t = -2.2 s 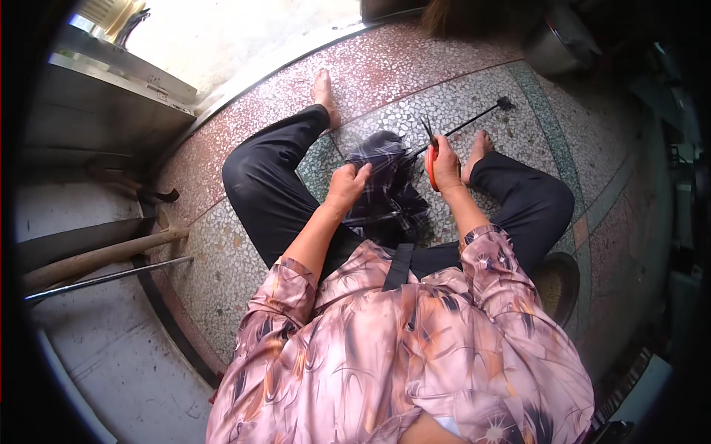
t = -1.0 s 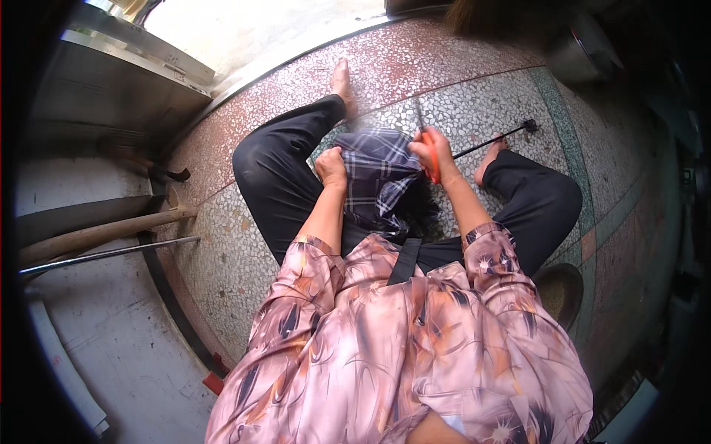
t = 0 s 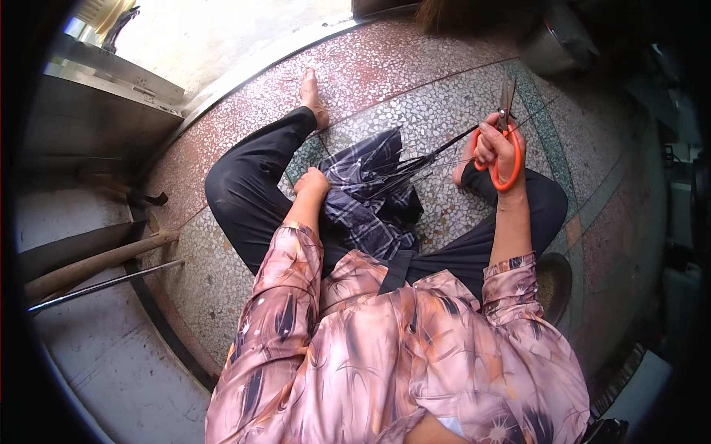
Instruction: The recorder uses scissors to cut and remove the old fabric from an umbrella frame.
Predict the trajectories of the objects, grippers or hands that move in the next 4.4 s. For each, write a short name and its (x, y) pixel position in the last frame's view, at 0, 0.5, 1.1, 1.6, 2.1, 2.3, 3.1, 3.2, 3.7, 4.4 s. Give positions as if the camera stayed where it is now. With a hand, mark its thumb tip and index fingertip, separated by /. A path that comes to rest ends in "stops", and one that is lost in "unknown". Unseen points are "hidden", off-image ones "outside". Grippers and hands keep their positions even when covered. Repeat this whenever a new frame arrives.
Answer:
orange-handled scissors: (502, 135) (452, 157) (421, 163) (389, 206) (391, 226) (395, 237) (398, 217) (400, 214) (414, 169) (407, 158)
dark plaid umbrella with black frame: (378, 189) (399, 169) (381, 185) (371, 198) (383, 205) (376, 214) (373, 213) (374, 212) (379, 204) (377, 206)
left hand: (322, 182)/(310, 171) (379, 136)/(370, 115) (387, 217)/(392, 211) (394, 238)/(392, 231) (382, 212)/(379, 207) (363, 223)/(358, 224) (378, 253)/(373, 248) (377, 250)/(369, 248) (387, 244)/(375, 243) (356, 198)/(357, 169)
right hand: (485, 127)/(487, 124) (443, 178)/(436, 162) (417, 162)/(416, 157) (378, 206)/(378, 198) (387, 231)/(389, 226) (394, 237)/(394, 235) (399, 220)/(399, 210) (401, 214)/(403, 205) (410, 168)/(416, 159) (399, 167)/(401, 148)

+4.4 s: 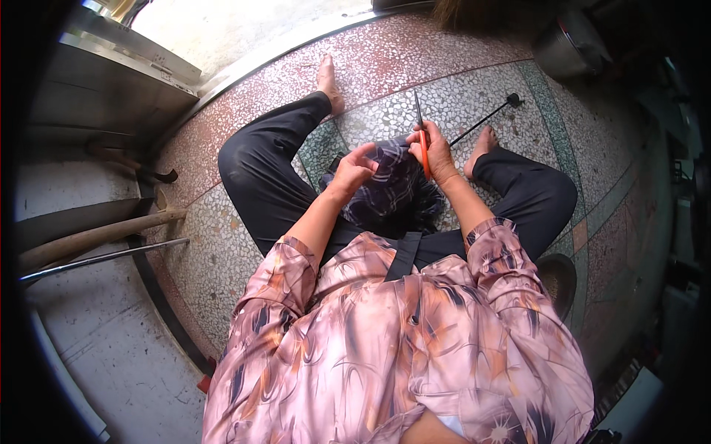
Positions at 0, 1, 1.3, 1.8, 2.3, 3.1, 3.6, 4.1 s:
orange-handled scissors: (422, 138) (450, 132) (447, 160) (401, 162) (447, 140) (448, 141) (392, 137) (394, 135)
dark plaid umbrella with black frame: (391, 183) (417, 172) (409, 175) (406, 164) (405, 161) (399, 168) (383, 171) (379, 170)
left hand: (370, 174)/(373, 146) (408, 186)/(405, 197) (398, 213)/(394, 215) (393, 150)/(382, 132) (399, 190)/(399, 187) (381, 149)/(382, 143) (367, 131)/(367, 138) (350, 128)/(348, 135)
right hand: (415, 147)/(416, 128) (442, 129)/(446, 127) (441, 153)/(441, 154) (388, 165)/(389, 154) (432, 132)/(436, 130) (438, 135)/(444, 130) (388, 134)/(393, 120) (388, 134)/(392, 128)

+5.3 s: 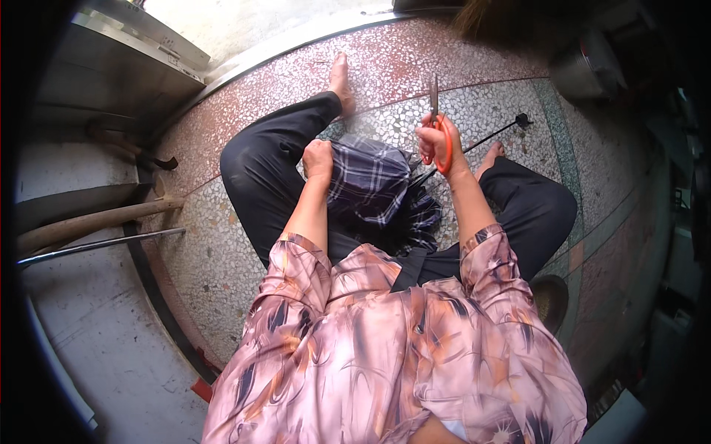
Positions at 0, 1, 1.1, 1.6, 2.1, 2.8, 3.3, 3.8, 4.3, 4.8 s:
orange-handled scissors: (438, 128) (449, 135) (445, 145) (413, 185) (410, 180) (408, 176) (434, 153) (439, 178) (427, 147) (421, 150)
dark plaid umbrella with black frame: (383, 189) (395, 193) (390, 193) (390, 192) (390, 192) (383, 180) (392, 173) (397, 171) (400, 180) (404, 195)
left hand: (338, 143)/(335, 143) (384, 161)/(388, 156) (372, 154)/(373, 149) (374, 155)/(374, 150) (378, 157)/(377, 151) (391, 194)/(396, 191) (367, 175)/(362, 174) (375, 189)/(372, 185) (405, 222)/(399, 219) (404, 154)/(399, 149)
right hand: (424, 130)/(430, 124) (422, 131)/(437, 123) (423, 149)/(435, 141) (409, 187)/(413, 184) (408, 177)/(409, 178) (406, 173)/(409, 172) (422, 153)/(426, 148) (429, 173)/(429, 171) (418, 149)/(420, 138) (411, 154)/(412, 142)

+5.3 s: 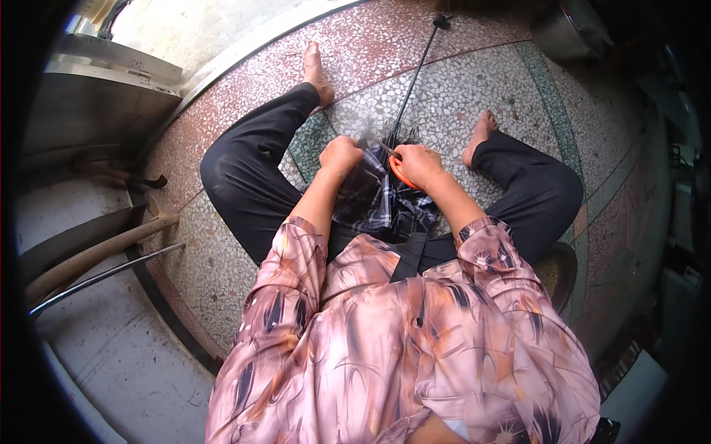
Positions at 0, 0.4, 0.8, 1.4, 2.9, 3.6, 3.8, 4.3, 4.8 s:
orange-handled scissors: (397, 163) (397, 167) (394, 173) (400, 170) (407, 170) stops
dark plaid umbrella with black frame: (380, 189) (381, 192) (380, 193) (382, 194) (389, 197) (391, 197) (388, 195) (390, 195) (395, 196)
left hand: (356, 154)/(355, 149) (360, 157)/(355, 154) (365, 149)/(364, 148) (360, 155)/(361, 153) (370, 161)/(366, 162) (372, 162)/(369, 163) (369, 164)/(368, 164) (371, 167)/(369, 166) (379, 170)/(374, 169)
right hand: (399, 159)/(398, 157) (401, 162)/(400, 162) (398, 168)/(399, 167) (402, 167)/(402, 165) (413, 169)/(415, 169) (412, 170)/(413, 168) (412, 172)/(413, 170) (411, 171)/(413, 171) (415, 171)/(419, 170)

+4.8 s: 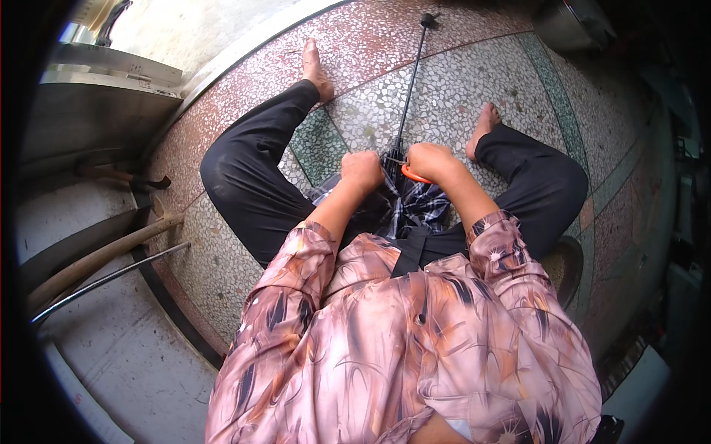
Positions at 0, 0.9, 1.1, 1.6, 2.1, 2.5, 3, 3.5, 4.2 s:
orange-handled scissors: (408, 169) (431, 181) (425, 173) (422, 176) (419, 182) (428, 173) (420, 182) (417, 181) (432, 157)
left hand: (375, 166)/(370, 166) (388, 162)/(386, 165) (387, 163)/(383, 165) (391, 167)/(387, 167) (392, 172)/(382, 174) (393, 176)/(386, 175) (388, 174)/(382, 176) (390, 175)/(382, 176) (370, 182)/(371, 178)
right hand: (411, 167)/(415, 165) (435, 176)/(438, 176) (431, 171)/(434, 171) (425, 175)/(428, 174) (426, 177)/(430, 177) (432, 184)/(437, 187) (423, 181)/(431, 179) (422, 179)/(427, 178) (428, 156)/(428, 152)

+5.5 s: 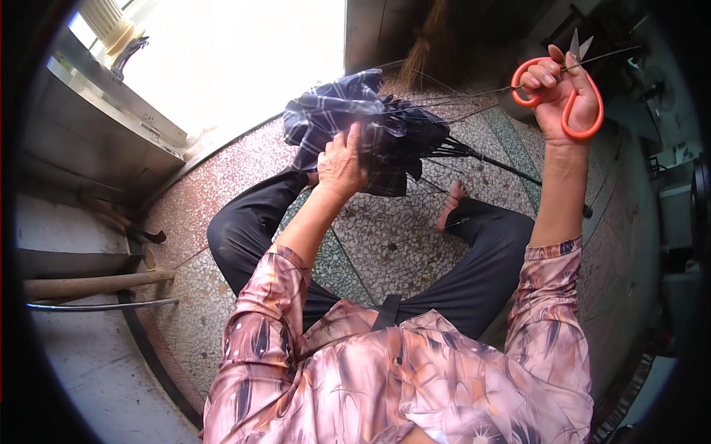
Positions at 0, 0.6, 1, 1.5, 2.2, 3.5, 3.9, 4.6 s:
orange-handled scissors: (564, 87) (503, 151) (499, 157) (486, 155) (376, 239) (350, 259) (340, 266) (344, 265)
dark plaid umbrella with black frame: (389, 131) (339, 188) (351, 200) (357, 207) (351, 204) (309, 222) (303, 228) (299, 230)
left hand: (362, 165)/(354, 126) (345, 217)/(337, 187) (348, 205)/(347, 200) (350, 216)/(351, 216) (337, 216)/(338, 216) (306, 251)/(304, 245) (301, 257)/(298, 252) (298, 258)/(295, 253)
right hand: (571, 57)/(555, 49) (510, 127)/(495, 123) (504, 138)/(491, 135) (478, 144)/(476, 144) (367, 246)/(372, 252) (350, 263)/(345, 254) (339, 283)/(335, 277) (342, 270)/(337, 263)

